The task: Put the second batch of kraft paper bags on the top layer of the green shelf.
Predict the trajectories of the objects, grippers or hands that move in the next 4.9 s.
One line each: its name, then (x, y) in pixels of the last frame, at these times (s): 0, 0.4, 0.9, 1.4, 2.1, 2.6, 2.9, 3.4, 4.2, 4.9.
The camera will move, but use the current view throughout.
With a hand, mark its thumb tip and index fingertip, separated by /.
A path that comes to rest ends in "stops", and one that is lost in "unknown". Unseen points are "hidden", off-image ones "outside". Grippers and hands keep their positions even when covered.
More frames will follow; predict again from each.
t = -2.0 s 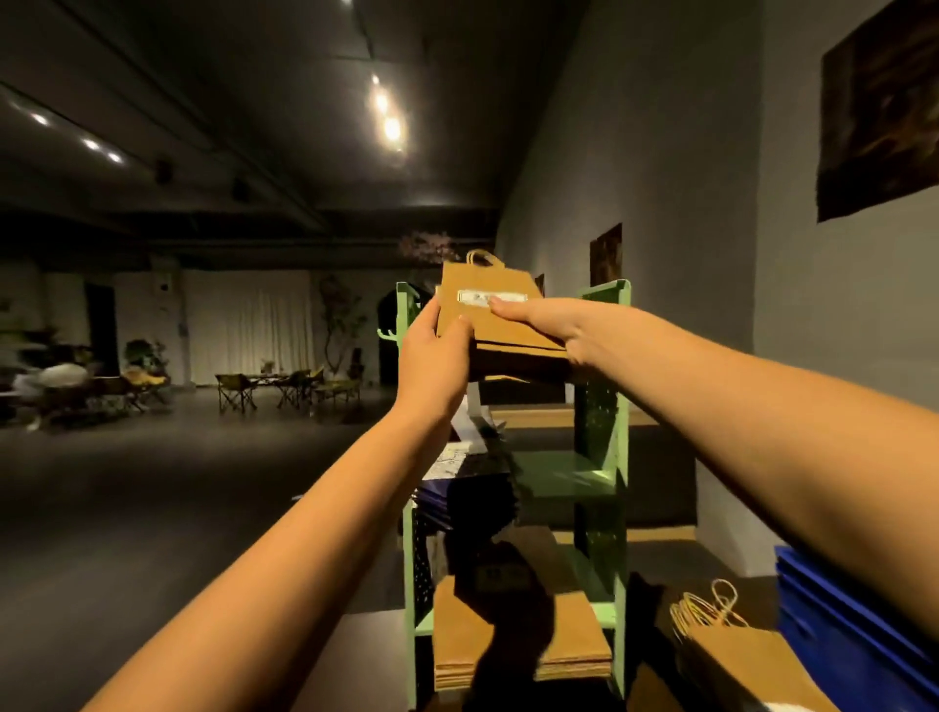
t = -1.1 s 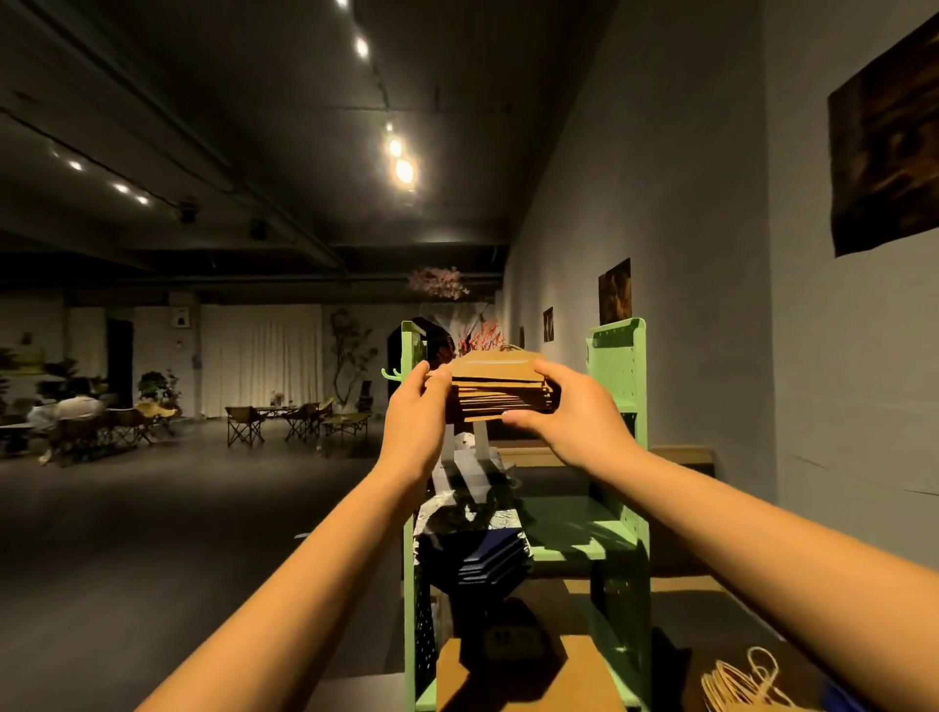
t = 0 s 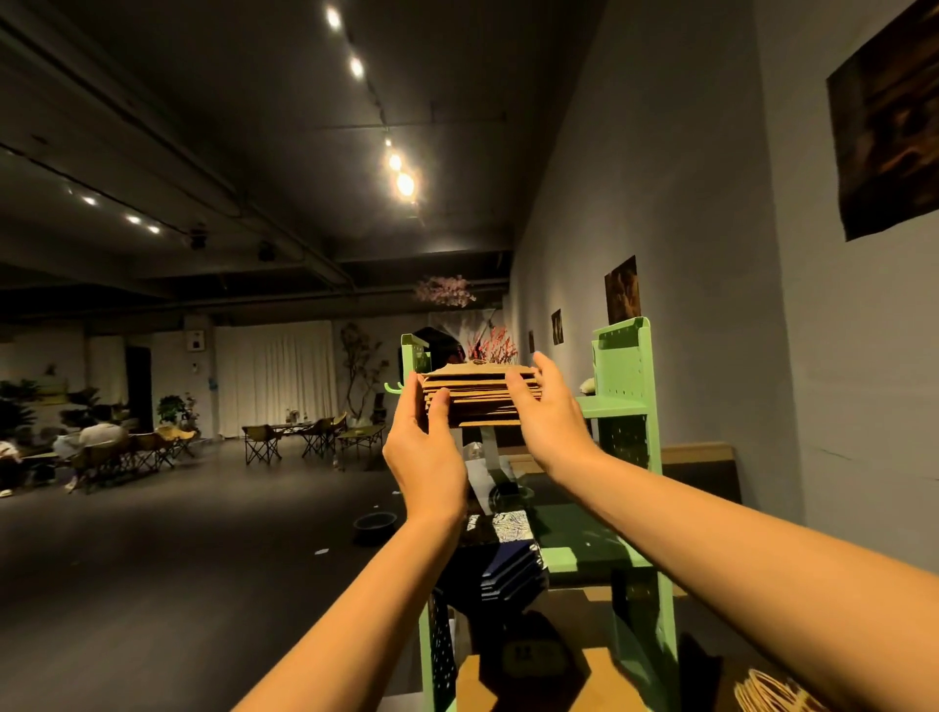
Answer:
stack of small kraft paper bags: (778, 700) (778, 700) (778, 700) (778, 700) outside outside outside outside outside outside
left hand: (438, 394)/(414, 370) (447, 396)/(430, 367) (439, 398)/(424, 370) (790, 655)/(800, 619) outside outside outside outside outside outside
right hand: (511, 368)/(535, 348) (524, 418)/(530, 366) (521, 387)/(518, 365) (839, 702)/(840, 675) outside outside outside outside outside outside

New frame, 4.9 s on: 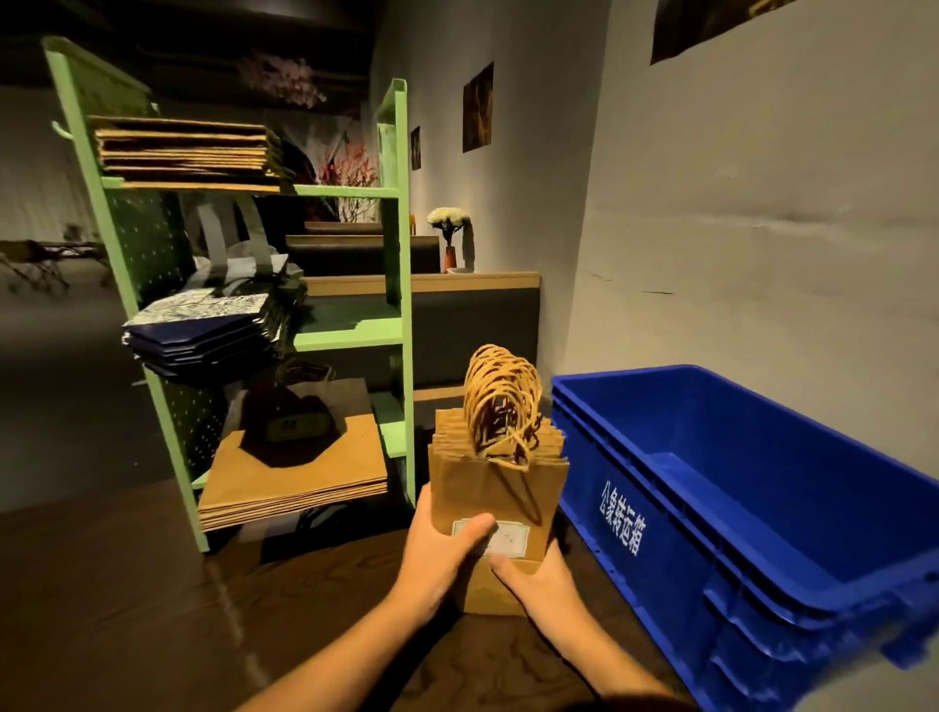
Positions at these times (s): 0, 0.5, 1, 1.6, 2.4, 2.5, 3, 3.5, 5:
stack of small kraft paper bags: (188, 153) (188, 153) (188, 153) (188, 153) (171, 124) (168, 129) (120, 122) (167, 130) (188, 145)
stack of small kraft paper bags: (494, 511) (499, 514) (392, 203) (282, 94) (286, 80) (289, 91) (298, 116) (273, 129) (283, 128)
left hand: (498, 525)/(465, 484) (483, 473)/(462, 454) (346, 102)/(337, 128) (288, 137)/(310, 171) (207, 161)/(212, 111) (220, 176)/(217, 116) (302, 203)/(309, 113) (254, 223)/(236, 75) (207, 183)/(208, 107)
right hand: (485, 572)/(511, 531) (478, 595)/(503, 542) (405, 338)/(435, 282) (316, 149)/(336, 164) (312, 121)/(348, 169) (311, 125)/(356, 188) (338, 109)/(369, 189) (339, 216)/(298, 115) (358, 182)/(344, 125)

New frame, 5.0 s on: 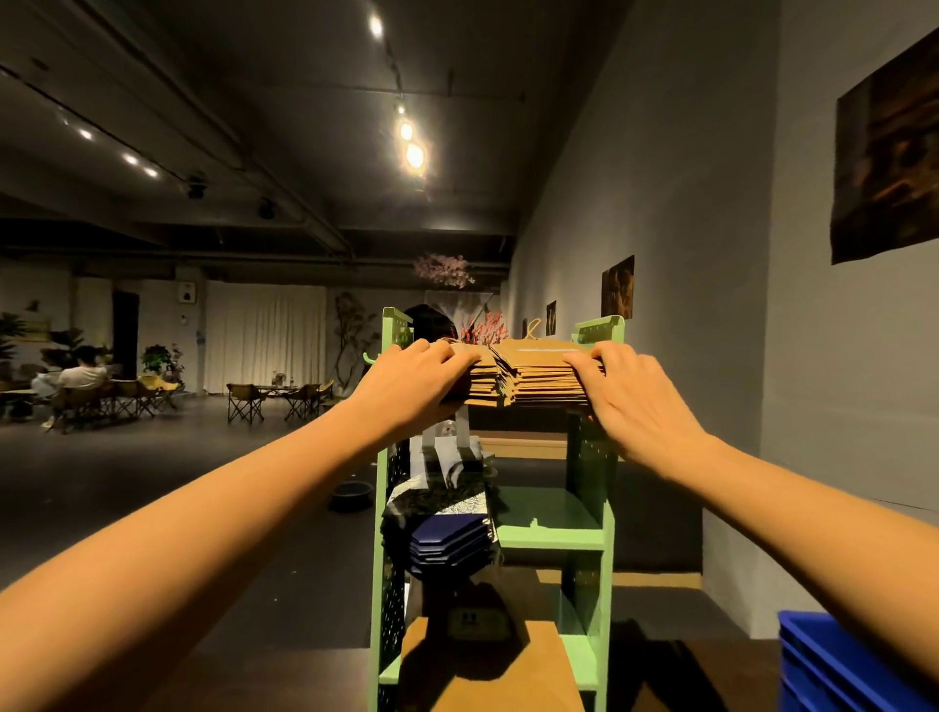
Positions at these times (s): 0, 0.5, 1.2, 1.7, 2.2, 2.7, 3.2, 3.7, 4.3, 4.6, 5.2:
left hand: (463, 399)/(475, 346) (463, 386)/(472, 347) (469, 407)/(476, 335) (380, 536)/(386, 509) (389, 540)/(388, 508) (353, 585)/(372, 557) (407, 704)/(417, 670) (391, 548)/(387, 510) (472, 396)/(476, 348) (513, 383)/(501, 332) (394, 391)/(391, 404)
right hand: (585, 400)/(576, 355) (588, 399)/(572, 353) (571, 419)/(571, 334) (503, 522)/(499, 518) (494, 525)/(503, 512) (548, 554)/(546, 535) (564, 692)/(563, 678) (523, 528)/(525, 496) (636, 374)/(638, 354) (598, 389)/(607, 353) (506, 363)/(501, 341)

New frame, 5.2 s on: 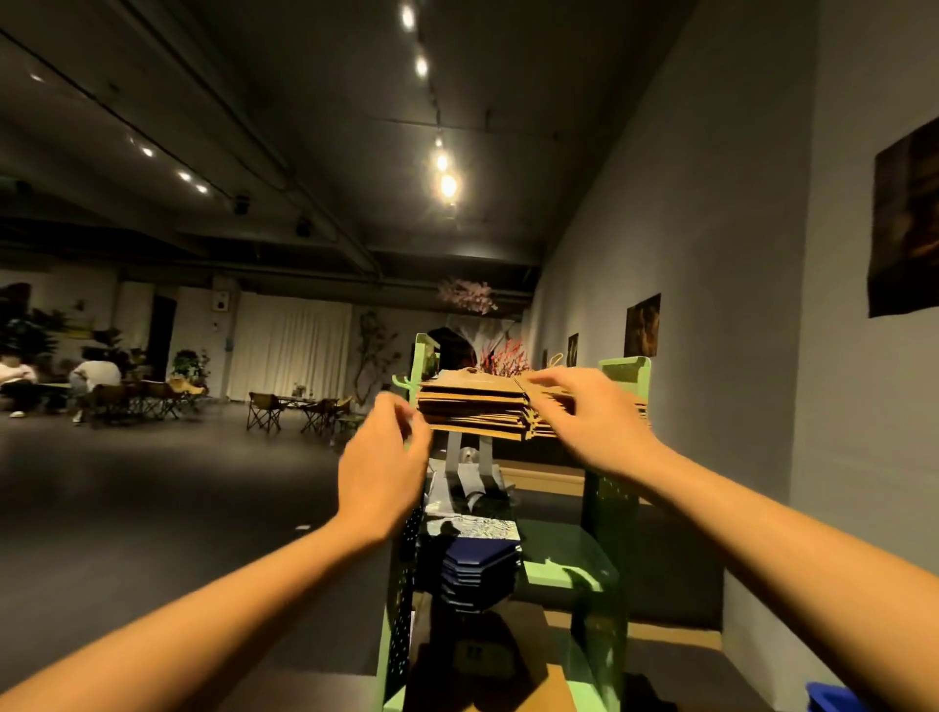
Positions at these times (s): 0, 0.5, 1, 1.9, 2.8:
stack of small kraft paper bags: (472, 405) (464, 402) (448, 398) (481, 403) (475, 414)
left hand: (420, 414)/(416, 426) (440, 407)/(459, 435) (443, 412)/(456, 432) (474, 412)/(469, 381) (518, 398)/(489, 389)
right hand: (531, 394)/(527, 372) (477, 394)/(492, 393) (427, 383)/(453, 390) (512, 354)/(507, 345) (446, 361)/(465, 393)

